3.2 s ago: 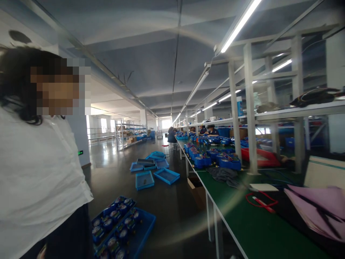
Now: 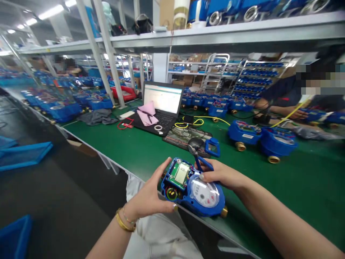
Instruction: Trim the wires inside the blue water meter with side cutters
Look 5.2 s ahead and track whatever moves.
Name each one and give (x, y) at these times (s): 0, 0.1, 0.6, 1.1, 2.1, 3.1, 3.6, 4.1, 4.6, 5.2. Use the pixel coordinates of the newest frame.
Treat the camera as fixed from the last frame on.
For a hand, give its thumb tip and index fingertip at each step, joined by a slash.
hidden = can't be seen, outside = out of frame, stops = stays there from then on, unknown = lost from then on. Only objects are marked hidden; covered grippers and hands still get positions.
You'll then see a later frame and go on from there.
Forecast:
blue water meter with open housing: (192, 188) (187, 187) (182, 200) (182, 203) (187, 189) (191, 187) (191, 187) (192, 191) stops
blue-handled side cutters: (200, 161) (194, 161) (188, 168) (187, 173) (199, 161) (202, 168) (208, 165) (203, 163) (202, 181) (200, 178)
left hand: (181, 206)/(169, 161) (175, 211)/(165, 161) (163, 221)/(161, 172) (160, 225)/(168, 179) (173, 211)/(167, 160) (189, 206)/(165, 169) (190, 210)/(166, 170) (188, 215)/(168, 177) (186, 213)/(168, 176) (185, 212)/(168, 175)
right hand: (200, 181)/(196, 171) (195, 180)/(192, 170) (189, 190)/(184, 175) (187, 196)/(184, 180) (199, 165)/(196, 157) (202, 173)/(200, 165) (209, 169)/(206, 160) (203, 168)/(199, 159) (208, 178)/(203, 170) (204, 175)/(200, 167)

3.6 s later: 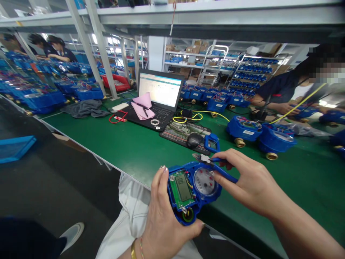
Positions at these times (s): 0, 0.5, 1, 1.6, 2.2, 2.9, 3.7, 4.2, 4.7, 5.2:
blue-handled side cutters: (214, 165) (208, 163) (209, 184) (206, 181) (205, 180) (203, 177) (202, 175) (201, 175) (213, 160) (214, 158)
left hand: (192, 214)/(166, 172) (189, 219)/(168, 180) (188, 218)/(169, 179) (187, 216)/(168, 177) (188, 217)/(169, 177) (187, 215)/(168, 176) (189, 211)/(169, 173) (189, 210)/(167, 174) (189, 210)/(168, 173) (187, 212)/(166, 164)
right hand: (215, 170)/(211, 160) (208, 169)/(204, 158) (216, 182)/(210, 172) (212, 179)/(206, 168) (216, 177)/(209, 174) (212, 176)/(208, 169) (209, 169)/(208, 167) (211, 170)/(207, 168) (221, 164)/(211, 151) (213, 165)/(211, 157)

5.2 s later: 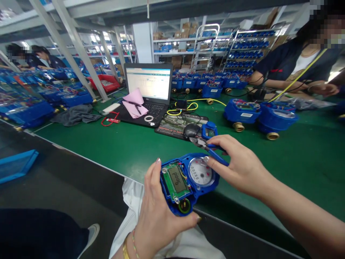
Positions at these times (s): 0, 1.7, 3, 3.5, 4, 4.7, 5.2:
blue water meter with open housing: (189, 181) (181, 164) (186, 165) (188, 165) stops
blue-handled side cutters: (209, 149) (211, 150) (237, 184) (228, 190) stops
left hand: (187, 207)/(159, 163) (196, 201)/(158, 161) (200, 185)/(184, 157) (200, 182)/(183, 156) stops
right hand: (209, 157)/(207, 148) (206, 155)/(199, 151) (241, 191)/(232, 173) (233, 192)/(227, 177) (234, 192)/(227, 180) (239, 194)/(230, 180) (243, 197)/(230, 183)

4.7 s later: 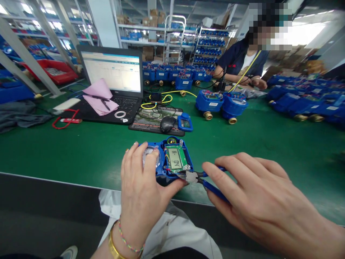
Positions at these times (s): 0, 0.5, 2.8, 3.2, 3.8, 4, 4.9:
blue water meter with open housing: (165, 158) (165, 159) (165, 160) (168, 160) (172, 158) (173, 159) (167, 161)
blue-handled side cutters: (204, 180) (203, 181) (225, 176) (295, 182) (249, 181) (248, 181) (218, 179)
left hand: (180, 174)/(158, 153) (179, 175)/(157, 153) (181, 175)/(158, 153) (174, 171)/(165, 152) (173, 166)/(178, 170) (176, 167)/(177, 172) (161, 170)/(174, 171)
right hand: (213, 181)/(205, 169) (217, 182)/(205, 172) (233, 179)/(218, 172) (295, 188)/(275, 192) (250, 187)/(234, 182) (249, 188)/(233, 182) (223, 183)/(213, 172)

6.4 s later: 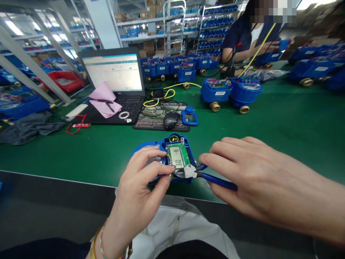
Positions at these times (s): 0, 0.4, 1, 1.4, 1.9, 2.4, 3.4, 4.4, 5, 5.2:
blue-handled side cutters: (203, 174) (202, 175) (202, 182) (202, 184) (224, 173) (229, 186) (217, 185) (215, 186) (214, 177) (213, 177)
left hand: (165, 171)/(174, 174) (165, 171)/(174, 175) (164, 171)/(174, 174) (164, 172)/(173, 173) (162, 173)/(172, 174) (161, 173)/(172, 175) (165, 171)/(174, 175) (166, 172)/(177, 172) (167, 172)/(175, 170) (165, 173)/(172, 161)
right hand: (213, 179)/(209, 174) (210, 180)/(212, 177) (210, 183)/(206, 174) (211, 187)/(206, 174) (224, 180)/(216, 172) (223, 188)/(217, 184) (214, 190)/(206, 181) (212, 191)/(205, 182) (208, 183)/(203, 172) (208, 181)/(205, 170)

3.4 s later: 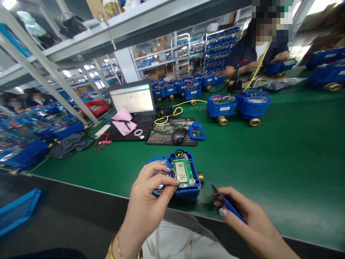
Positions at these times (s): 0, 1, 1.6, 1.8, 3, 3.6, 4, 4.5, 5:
blue water meter with open housing: (174, 175) (175, 174) (174, 174) (174, 174) (175, 174) (175, 174) (175, 177) (177, 179) (178, 181)
blue-handled side cutters: (225, 201) (224, 202) (220, 191) (218, 191) (211, 184) (216, 188) (219, 192) (222, 196) (225, 199)
left hand: (170, 182)/(178, 186) (172, 183)/(180, 183) (172, 183)/(179, 181) (170, 184)/(176, 173) (175, 183)/(174, 160) (173, 187)/(173, 161) (173, 192)/(171, 162) (174, 193)/(172, 166) (175, 193)/(174, 169)
right hand: (222, 206)/(214, 196) (220, 207)/(214, 198) (214, 198)/(209, 186) (214, 195)/(209, 183) (204, 190)/(200, 175) (207, 195)/(202, 178) (211, 199)/(206, 183) (212, 201)/(206, 186) (215, 208)/(208, 189)

